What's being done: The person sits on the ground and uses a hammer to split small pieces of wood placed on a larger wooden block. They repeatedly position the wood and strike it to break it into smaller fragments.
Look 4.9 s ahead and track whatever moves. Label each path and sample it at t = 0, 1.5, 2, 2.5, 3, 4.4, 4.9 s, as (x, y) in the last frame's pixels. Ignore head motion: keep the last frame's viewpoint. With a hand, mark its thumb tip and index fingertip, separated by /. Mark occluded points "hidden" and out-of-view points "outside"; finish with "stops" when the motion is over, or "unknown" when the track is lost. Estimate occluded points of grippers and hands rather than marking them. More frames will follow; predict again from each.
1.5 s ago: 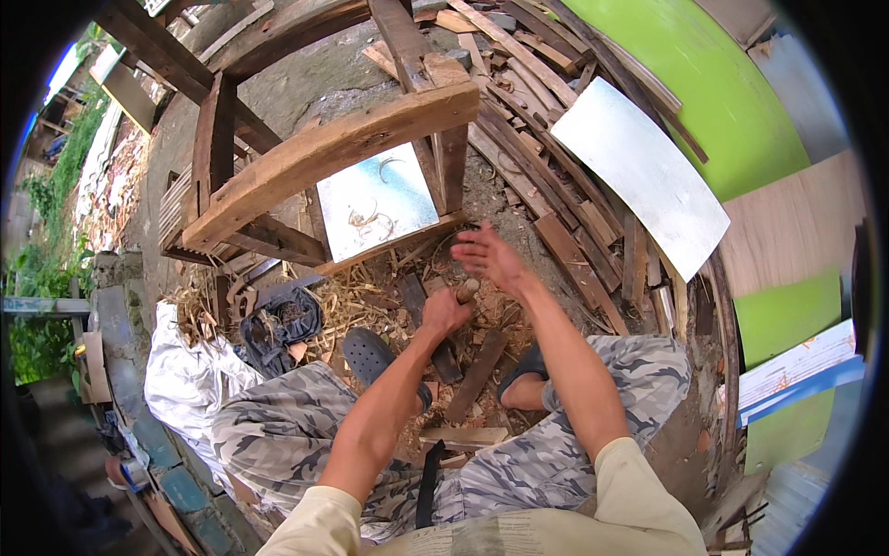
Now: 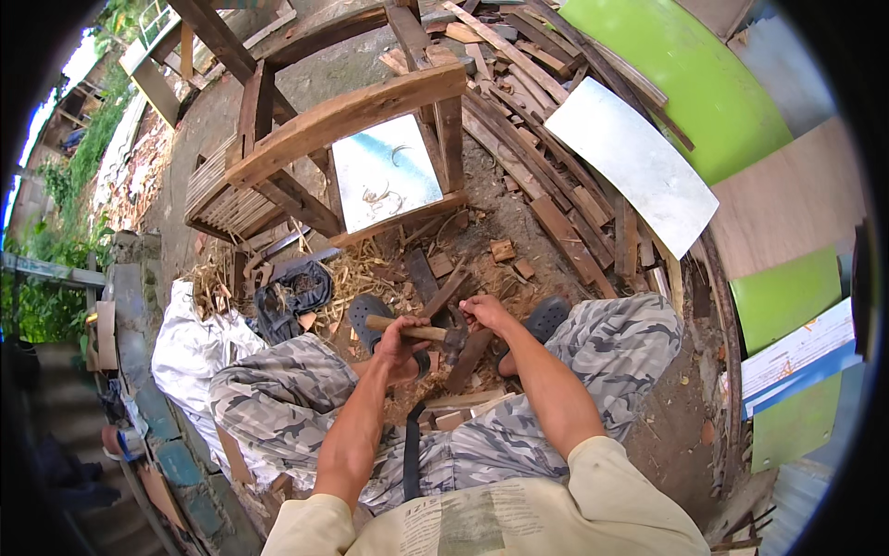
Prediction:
claw hammer with wooden handle: (425, 334) (467, 360) (467, 350) (471, 354) (474, 352) (483, 350) (501, 316)
long wooden plank with white-painted edge: hidden (389, 332) (391, 332) (396, 340) (408, 353) (402, 359) (389, 338)
left hand: (410, 319)/(415, 321) (471, 357)/(456, 331) (410, 352)/(393, 325) (410, 353)/(379, 333) (421, 362)/(411, 350) (408, 382)/(386, 368) (392, 353)/(377, 354)
right hand: (460, 301)/(462, 312) (456, 345)/(458, 357) (465, 363)/(466, 365) (475, 370)/(477, 361) (484, 371)/(484, 361) (494, 365)/(503, 353) (510, 330)/(529, 322)

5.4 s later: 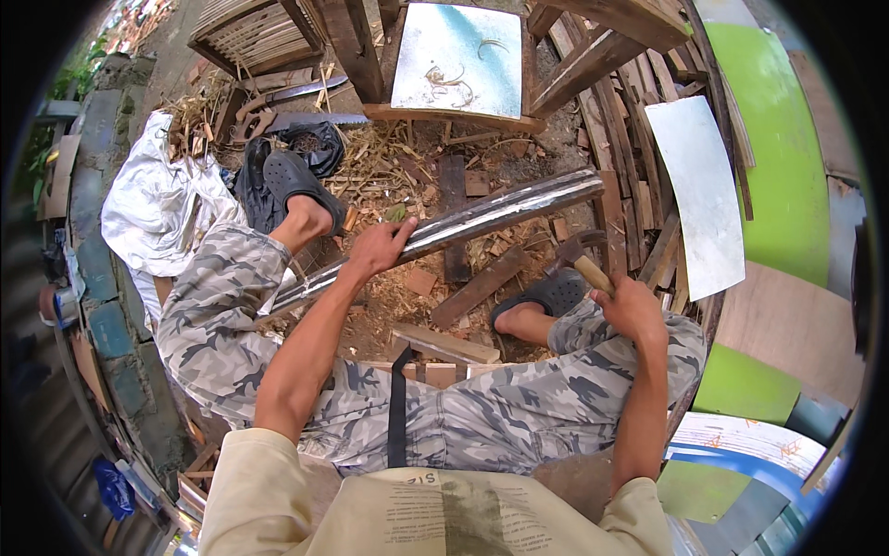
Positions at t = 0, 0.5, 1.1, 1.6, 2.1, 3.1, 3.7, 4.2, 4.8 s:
claw hammer with wooden handle: (589, 270) (525, 296) (520, 296) (522, 294) (519, 285) (566, 277) (531, 287) (499, 268) (458, 245)
long wooden plank with white-painted edge: (433, 234) (412, 278) (405, 265) (412, 285) (414, 286) (437, 282) (434, 250) (390, 255) (365, 260)
left hand: (415, 222)/(402, 237) (415, 263)/(392, 283) (429, 257)/(406, 257) (433, 261)/(414, 286) (421, 254)/(409, 280) (499, 255)/(464, 271) (477, 235)/(448, 243) (359, 249)/(347, 255) (336, 268)/(347, 280)
right hand: (596, 295)/(613, 290) (539, 316)/(553, 303) (524, 315)/(547, 301) (533, 310)/(548, 298) (535, 298)/(548, 291) (572, 290)/(585, 292) (547, 301)/(560, 296) (471, 236)/(469, 226) (473, 263)/(495, 246)

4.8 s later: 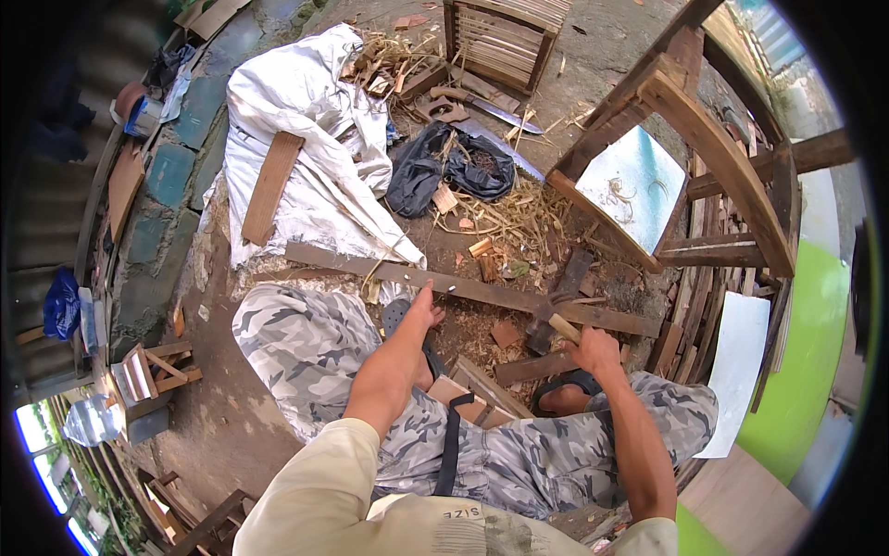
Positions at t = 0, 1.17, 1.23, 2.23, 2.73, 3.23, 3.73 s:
claw hammer with wooden handle: (561, 325) (571, 256) (572, 255) (583, 270) (629, 312) (633, 324) (664, 361)
long wooden plank with white-painted edge: (469, 289) (440, 229) (439, 226) (496, 256) (577, 286) (575, 296) (537, 269)
left hand: (432, 277)/(429, 293) (486, 238)/(472, 236) (484, 240)/(470, 236) (478, 239)/(478, 241) (537, 241)/(547, 249) (541, 243)/(532, 246) (465, 190)/(462, 203)
right hand: (567, 345)/(586, 341) (558, 303)/(584, 280) (557, 302)/(584, 276) (573, 311)/(598, 288) (616, 345)/(643, 335) (623, 349)/(641, 353) (650, 368)/(654, 380)

